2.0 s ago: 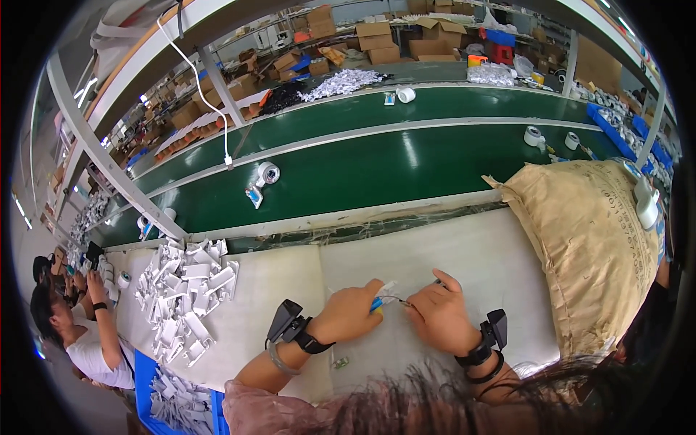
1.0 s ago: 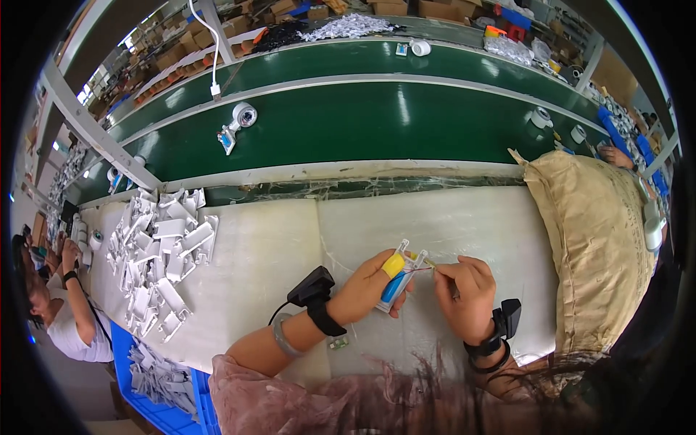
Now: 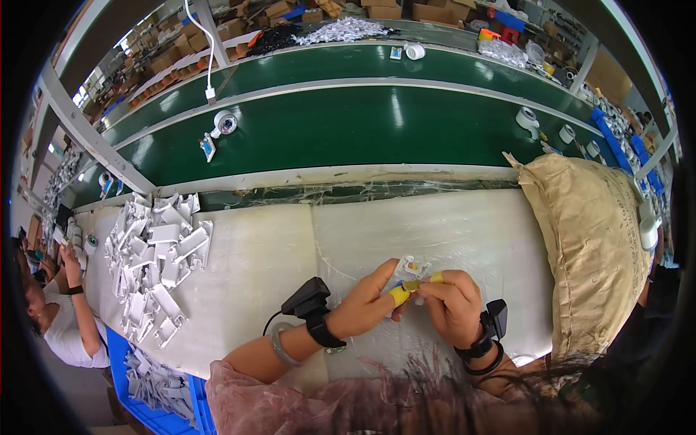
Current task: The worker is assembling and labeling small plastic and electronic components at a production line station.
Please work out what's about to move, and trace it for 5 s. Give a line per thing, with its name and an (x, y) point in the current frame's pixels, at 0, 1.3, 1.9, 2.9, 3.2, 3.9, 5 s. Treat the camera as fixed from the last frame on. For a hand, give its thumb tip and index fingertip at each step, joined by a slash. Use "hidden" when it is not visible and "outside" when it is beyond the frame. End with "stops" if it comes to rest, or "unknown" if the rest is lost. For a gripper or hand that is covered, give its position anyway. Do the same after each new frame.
left hand: (401, 292)/(416, 275) (402, 295)/(415, 279) (397, 298)/(414, 280) (412, 304)/(414, 282) (410, 302)/(414, 284) (405, 299)/(413, 282) (412, 301)/(416, 283)

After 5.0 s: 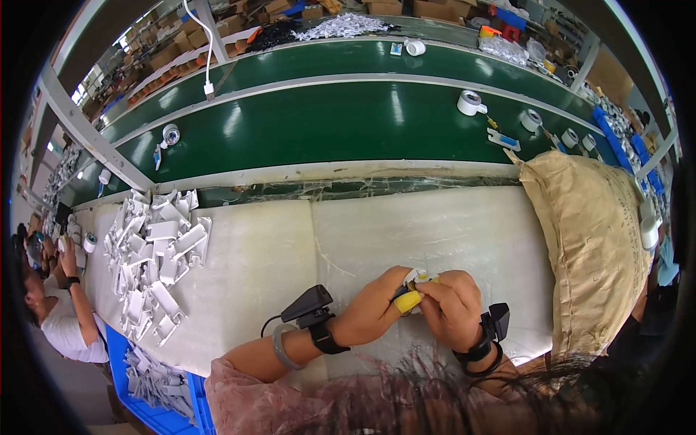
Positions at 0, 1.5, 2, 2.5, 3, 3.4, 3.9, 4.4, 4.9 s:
white mini fan assembly with blue battery: (412, 287) (414, 289) (416, 290) (416, 291) (409, 293) (394, 290) (395, 288) (405, 286) (409, 294)
left hand: (412, 298)/(417, 280) (413, 300)/(418, 280) (415, 302)/(420, 276) (416, 303)/(423, 277) (404, 295)/(413, 278) (394, 270)/(408, 270) (387, 255)/(405, 265) (410, 288)/(414, 279) (404, 303)/(418, 278)
right hand: (424, 295)/(424, 290) (425, 295)/(424, 290) (424, 296)/(427, 293) (424, 297)/(425, 294) (418, 295)/(420, 288) (432, 282)/(439, 275) (430, 274)/(430, 264) (412, 306)/(419, 265) (403, 315)/(411, 270)

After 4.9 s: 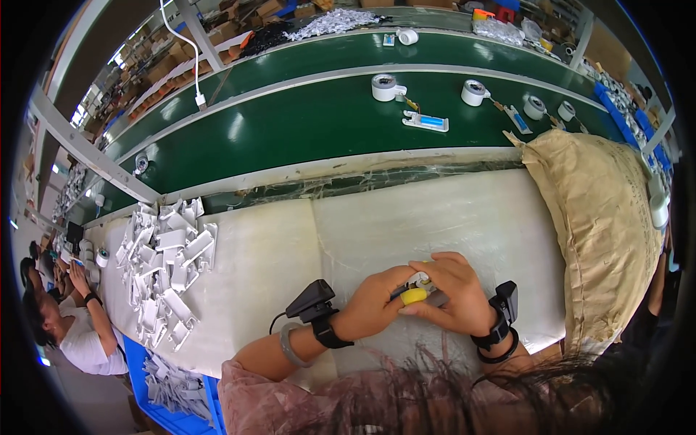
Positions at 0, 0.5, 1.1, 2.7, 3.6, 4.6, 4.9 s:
white mini fan assembly with blue battery: (416, 287) (305, 173) (242, 109) stops
white mini fan assembly with blue battery: (407, 104) (407, 104) (399, 108) (414, 271) (412, 265) (412, 274) (413, 276)
left hand: (410, 296)/(423, 270) (288, 151)/(289, 153) (399, 115)/(377, 115) (410, 281)/(421, 259) (401, 278)/(405, 253) (409, 280)/(413, 258) (408, 284)/(417, 262)
right hand: (409, 309)/(413, 263) (416, 292)/(418, 262) (398, 304)/(405, 277) (432, 274)/(436, 265) (437, 276)/(443, 269) (430, 281)/(434, 273) (429, 282)/(432, 275)

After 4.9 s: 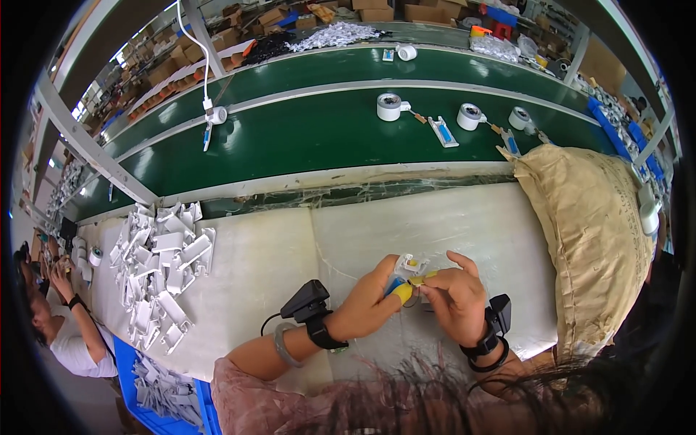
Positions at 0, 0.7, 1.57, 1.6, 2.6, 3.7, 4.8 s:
left hand: (404, 291)/(412, 270) (408, 299)/(412, 274) (407, 306)/(412, 270) (407, 306)/(412, 270) (412, 296)/(420, 267) (414, 295)/(423, 277) (417, 302)/(426, 269)

